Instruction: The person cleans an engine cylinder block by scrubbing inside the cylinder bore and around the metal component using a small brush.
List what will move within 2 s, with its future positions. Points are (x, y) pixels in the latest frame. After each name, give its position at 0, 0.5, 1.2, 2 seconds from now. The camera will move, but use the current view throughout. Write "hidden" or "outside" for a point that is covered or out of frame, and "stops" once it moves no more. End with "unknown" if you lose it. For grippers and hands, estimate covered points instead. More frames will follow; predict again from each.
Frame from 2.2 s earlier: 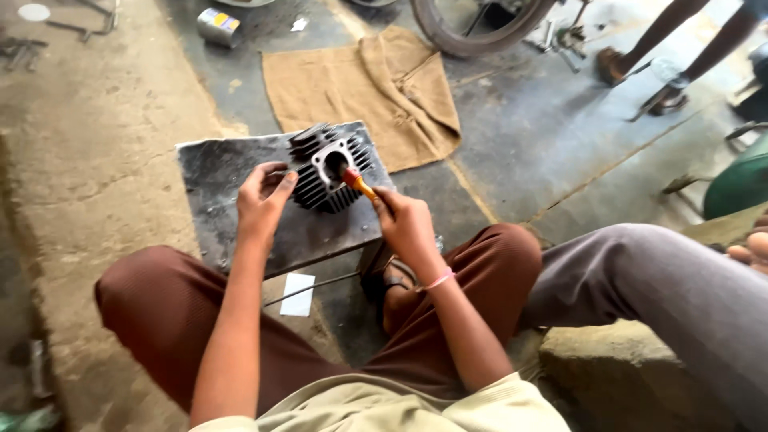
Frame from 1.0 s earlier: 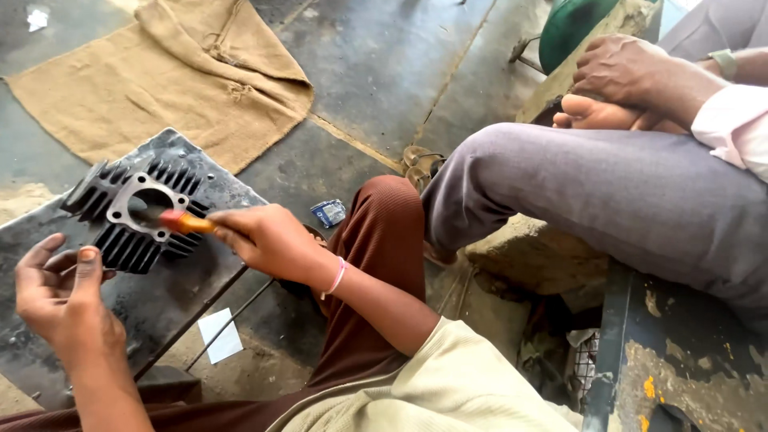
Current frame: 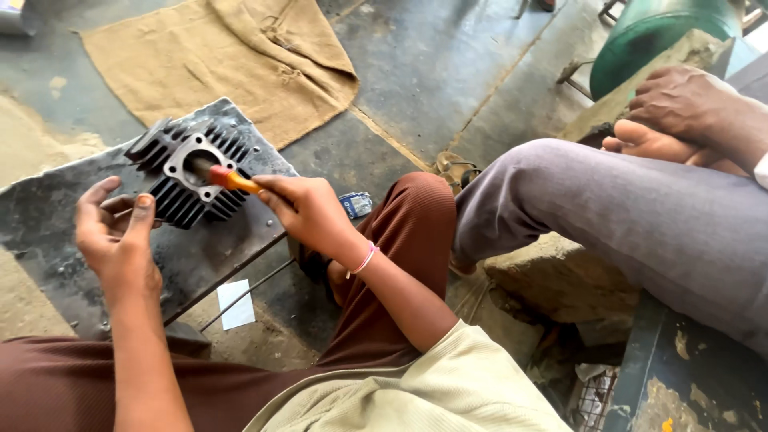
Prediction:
small brush with orange and red handle: (235, 181) (223, 179) (214, 197) (236, 179)

